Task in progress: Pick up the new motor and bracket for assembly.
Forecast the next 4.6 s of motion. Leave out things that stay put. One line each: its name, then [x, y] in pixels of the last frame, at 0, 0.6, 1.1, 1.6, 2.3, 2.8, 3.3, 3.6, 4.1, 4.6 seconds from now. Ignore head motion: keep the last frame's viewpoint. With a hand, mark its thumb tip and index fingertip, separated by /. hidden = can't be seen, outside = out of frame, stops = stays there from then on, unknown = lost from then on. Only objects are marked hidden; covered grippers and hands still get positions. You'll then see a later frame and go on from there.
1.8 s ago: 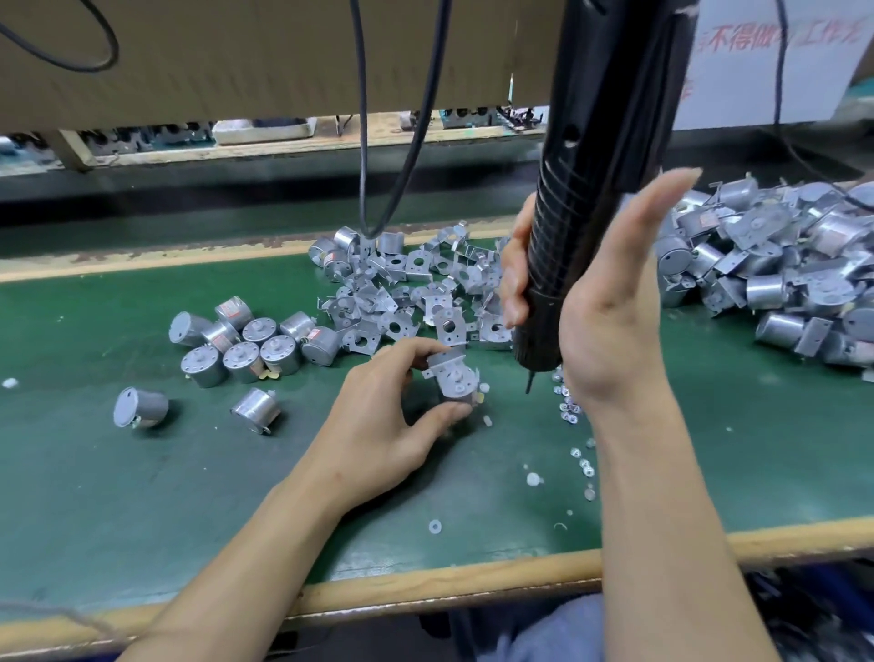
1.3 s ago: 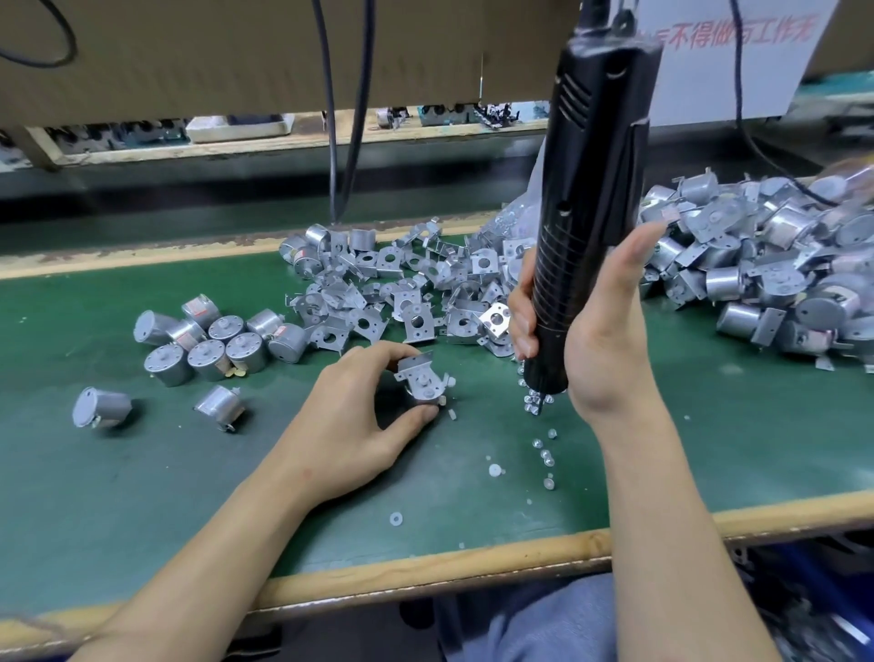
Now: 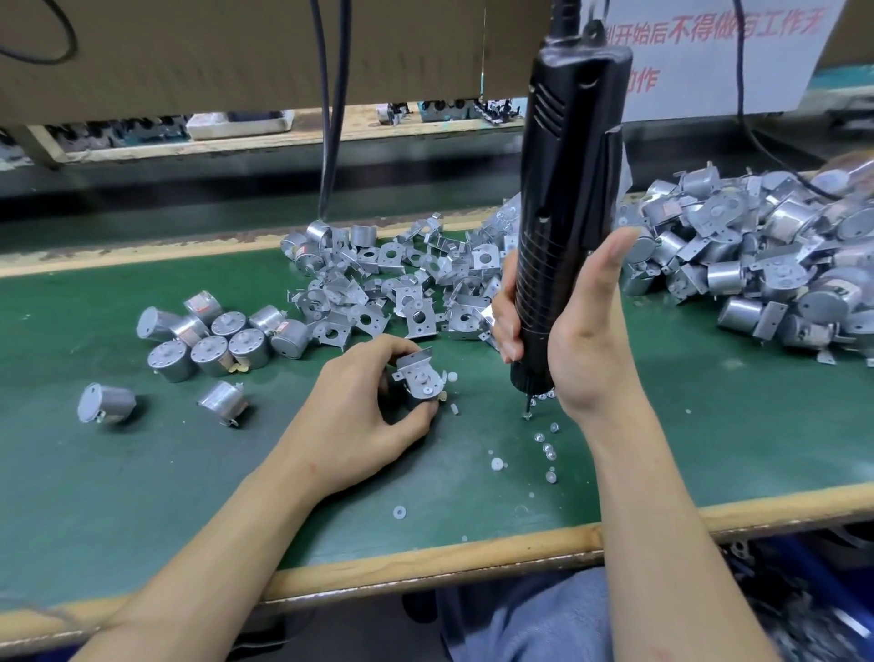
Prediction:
black electric screwdriver: [563, 218] [539, 175] [501, 176] [468, 173] [455, 165] [456, 175] [476, 56] [476, 56] [476, 56] [460, 104]
silver motor with attached bracket: [421, 378] [426, 381] [435, 411] [436, 413] [435, 413] [437, 415] [444, 395] [615, 368] outside outside
silver cylindrical motor: [224, 401] [224, 401] [224, 401] [224, 401] [224, 401] [224, 401] [224, 401] [224, 401] [264, 409] [306, 418]
left hand: [434, 402]/[426, 363] [439, 399]/[431, 357] [447, 436]/[433, 402] [447, 435]/[428, 402] [450, 434]/[429, 405] [449, 436]/[432, 401] [455, 415]/[451, 374] [488, 408]/[475, 318] [269, 404]/[223, 365] [327, 426]/[327, 395]
right hand: [624, 228]/[501, 292] [603, 195]/[473, 267] [565, 187]/[433, 251] [516, 195]/[404, 261] [492, 193]/[400, 271] [453, 210]/[406, 266] [448, 369]/[451, 360] [641, 339]/[601, 352] [763, 343]/[697, 330] [386, 194]/[423, 157]

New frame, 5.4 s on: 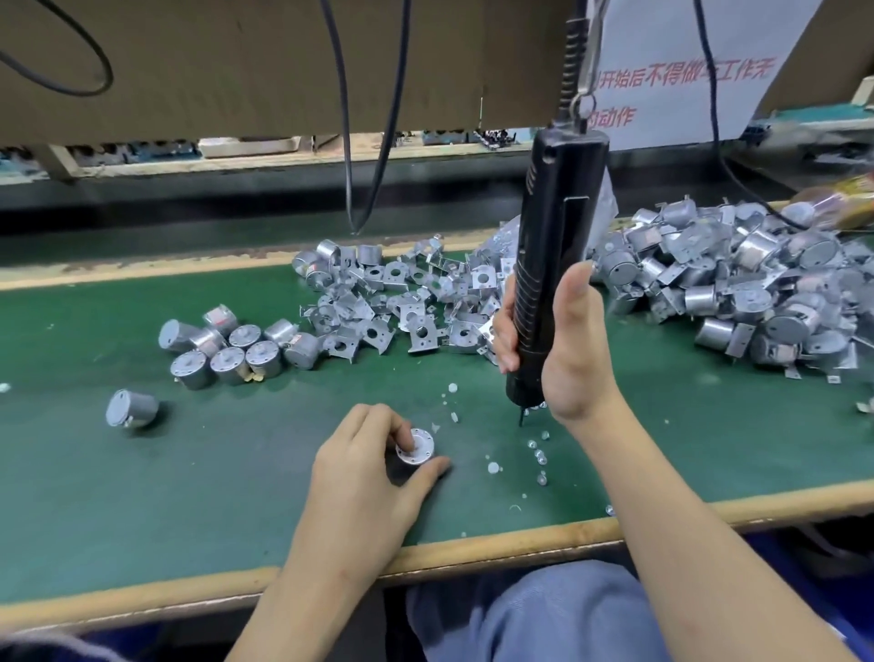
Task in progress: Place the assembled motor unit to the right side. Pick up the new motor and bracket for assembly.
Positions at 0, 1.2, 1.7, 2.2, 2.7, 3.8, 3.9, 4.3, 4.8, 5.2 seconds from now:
black electric screwdriver: [552, 262] [547, 259] [552, 261] [550, 261] [540, 267] [443, 261] [445, 260] [445, 262] [434, 235] [401, 253]
metal mounting bracket: [423, 333] [423, 333] [423, 333] [422, 331] [353, 395] [348, 458] [354, 463] [367, 464] [405, 436] [409, 440]
left hand: [446, 462]/[405, 453] [450, 459]/[403, 449] [451, 458]/[402, 450] [427, 343]/[429, 293] [365, 382]/[349, 377] [352, 473]/[360, 420] [356, 475]/[360, 433] [375, 486]/[360, 443] [420, 470]/[399, 421] [425, 473]/[402, 425]
right hand: [575, 259]/[505, 310] [566, 249]/[503, 308] [569, 247]/[507, 309] [566, 251]/[511, 316] [557, 253]/[508, 320] [467, 255]/[442, 327] [469, 255]/[441, 327] [474, 248]/[438, 329] [490, 242]/[419, 303] [472, 254]/[403, 320]

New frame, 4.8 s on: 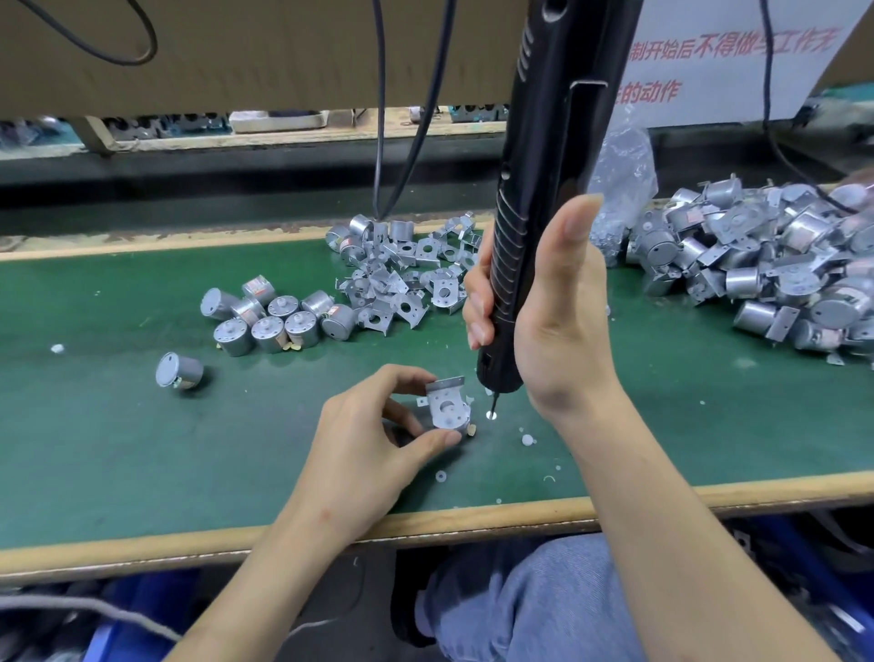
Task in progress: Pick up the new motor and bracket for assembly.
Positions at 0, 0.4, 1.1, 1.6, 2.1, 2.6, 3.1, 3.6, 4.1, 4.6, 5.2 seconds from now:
black electric screwdriver: [544, 177] [525, 188] [506, 202] [485, 221] [483, 236] [558, 203] [623, 227] [627, 234] [635, 236] [631, 238] [536, 174]
left hand: [458, 438]/[439, 390] [463, 441]/[442, 394] [463, 442]/[442, 394] [466, 436]/[450, 404] [464, 435]/[437, 420] [470, 440]/[457, 393] [451, 414]/[458, 393] [466, 442]/[456, 396] stops
right hand: [575, 197]/[474, 269] [554, 209]/[458, 285] [527, 227]/[442, 296] [483, 248]/[432, 321] [469, 251]/[437, 344] [607, 207]/[497, 272] [684, 215]/[572, 278] [689, 225]/[579, 288] [698, 227]/[590, 289] [687, 233]/[588, 301] [560, 205]/[483, 245]

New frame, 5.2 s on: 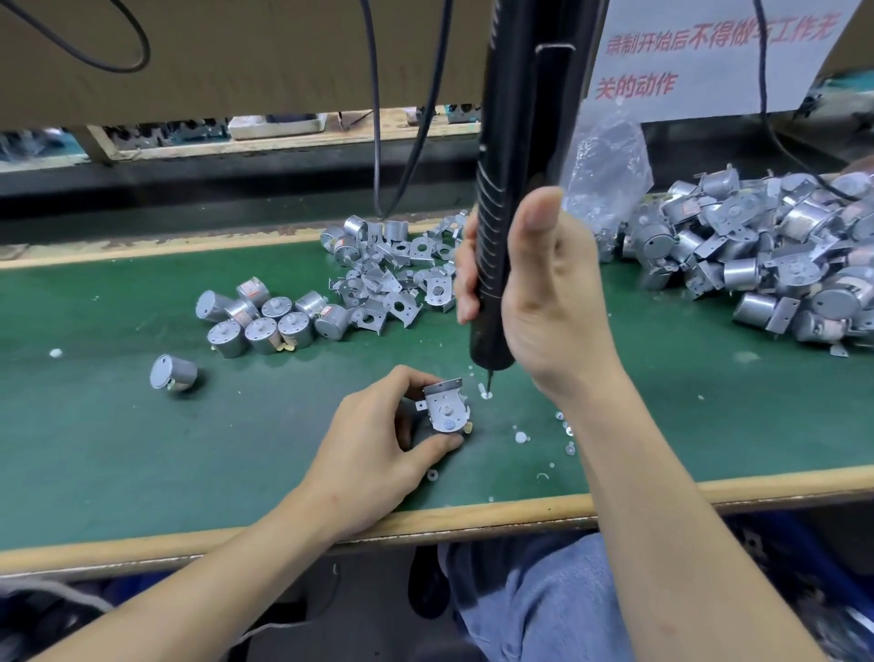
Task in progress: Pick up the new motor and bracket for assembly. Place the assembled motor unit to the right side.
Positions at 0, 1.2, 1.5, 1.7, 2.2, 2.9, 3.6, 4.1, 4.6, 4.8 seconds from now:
black electric screwdriver: [519, 164] [456, 191] [447, 199] [454, 205] [464, 142] [464, 142] [489, 136] [569, 217] [577, 242] [580, 243]
silver cylindrical motor: [448, 414] [456, 414] [453, 412] [449, 411] [441, 398] outside outside outside hidden hidden
silver cylindrical motor: [173, 373] [173, 373] [173, 373] [173, 373] [173, 373] [281, 384] [406, 398] [427, 404] [448, 410] [446, 409]
metal mounting bracket: [445, 405] [453, 407] [451, 405] [447, 404] [440, 394] outside outside outside hidden hidden
left hand: [462, 436]/[446, 393] [459, 435]/[441, 400] [462, 435]/[442, 402] [463, 435]/[442, 410] [457, 430]/[459, 383] [244, 340]/[201, 329] [417, 398]/[410, 365] [404, 371]/[409, 416] [479, 414]/[434, 397] [458, 422]/[448, 396]
right hand: [530, 186]/[465, 235] [443, 206]/[416, 283] [433, 211]/[420, 287] [445, 217]/[425, 287] [452, 372]/[461, 355] [789, 345]/[762, 333] [439, 154]/[483, 114] [590, 152]/[520, 252] [603, 189]/[526, 283] [604, 187]/[524, 273]

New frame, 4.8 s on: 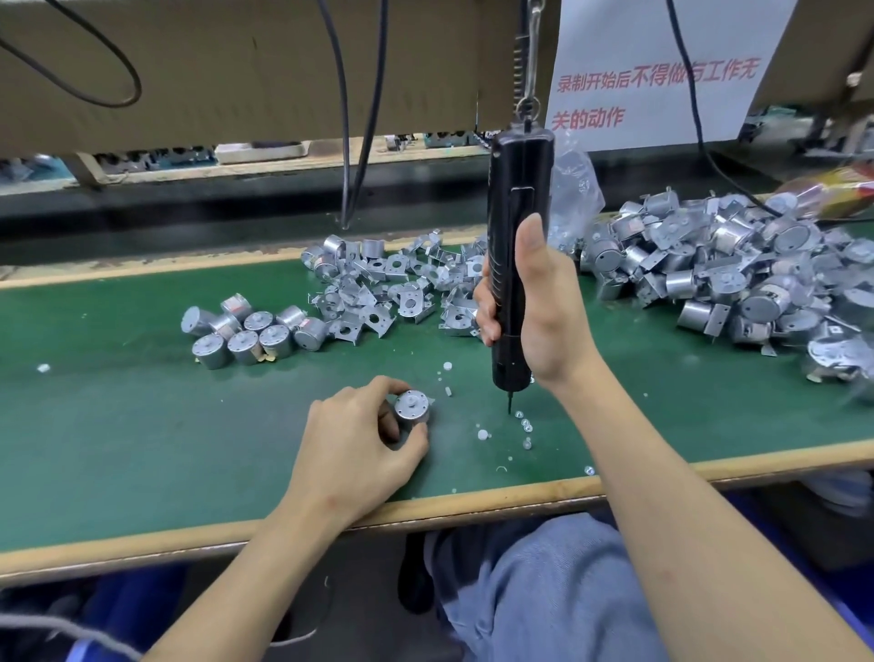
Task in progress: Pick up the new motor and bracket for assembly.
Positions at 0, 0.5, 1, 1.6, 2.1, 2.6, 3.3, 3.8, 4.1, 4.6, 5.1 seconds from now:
black electric screwdriver: [516, 259] [517, 259] [513, 257] [504, 260] [497, 254] [505, 253] [513, 251] stops
metal mounting bracket: [377, 319] [377, 319] [377, 319] [377, 319] [377, 319] [377, 319] [377, 319] [377, 319] [377, 319] [373, 309] [376, 351]
left hand: [425, 422]/[416, 399] [438, 415]/[399, 407] [439, 414]/[400, 405] [440, 415]/[402, 405] [442, 414]/[412, 399] [443, 414]/[415, 398] [441, 415]/[413, 400] [441, 423]/[419, 401] [435, 395]/[411, 377] [385, 320]/[368, 321] [381, 355]/[369, 371]
right hand: [521, 215]/[477, 286] [521, 212]/[491, 298] [512, 211]/[483, 296] [506, 220]/[474, 300] [500, 215]/[470, 305] [507, 214]/[473, 295] [514, 212]/[481, 293] [525, 214]/[487, 292] [521, 210]/[485, 285] [523, 209]/[497, 285] [523, 211]/[487, 281]

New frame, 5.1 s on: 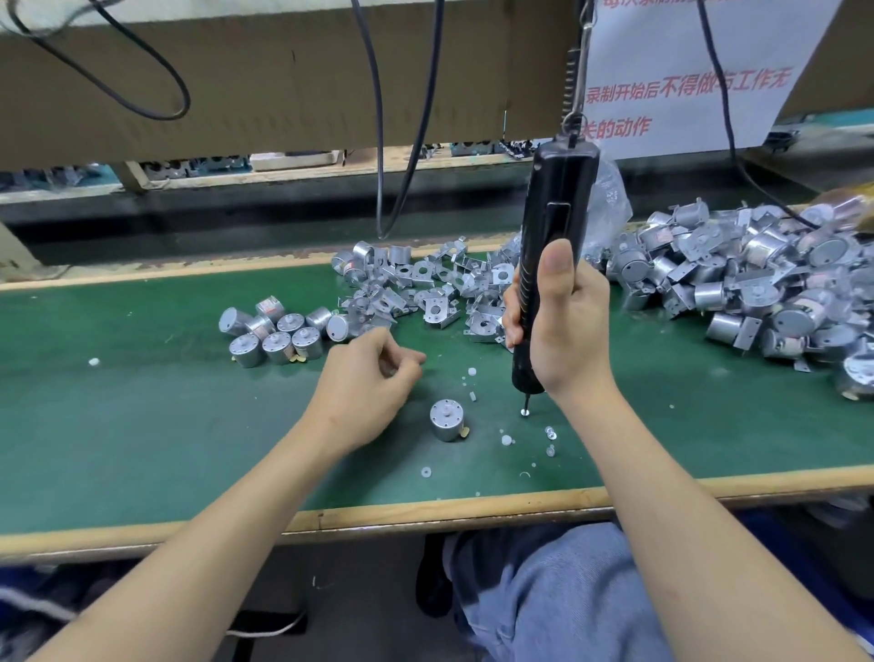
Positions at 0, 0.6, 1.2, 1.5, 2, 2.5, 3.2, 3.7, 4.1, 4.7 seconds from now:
black electric screwdriver: [549, 266] [546, 265] [545, 263] [535, 259] [485, 216] [461, 226] [433, 231] [453, 230] [518, 211] [566, 261]
metal mounting bracket: [402, 353] [405, 413] [435, 401] [438, 402] [432, 401] [428, 401] [432, 403] [433, 408] [442, 417] [447, 415]
left hand: [409, 359]/[397, 374] [409, 432]/[411, 410] [449, 434]/[436, 383] [455, 437]/[446, 387] [455, 435]/[446, 390] [456, 434]/[445, 390] [457, 437]/[444, 394] [457, 442]/[449, 396] [461, 453]/[456, 403] [461, 450]/[460, 401]
right hand: [556, 225]/[516, 290] [547, 230]/[514, 300] [545, 226]/[516, 298] [530, 228]/[511, 301] [481, 194]/[456, 278] [454, 204]/[439, 281] [421, 206]/[423, 288] [451, 200]/[420, 267] [582, 187]/[462, 265] [604, 252]/[520, 314]

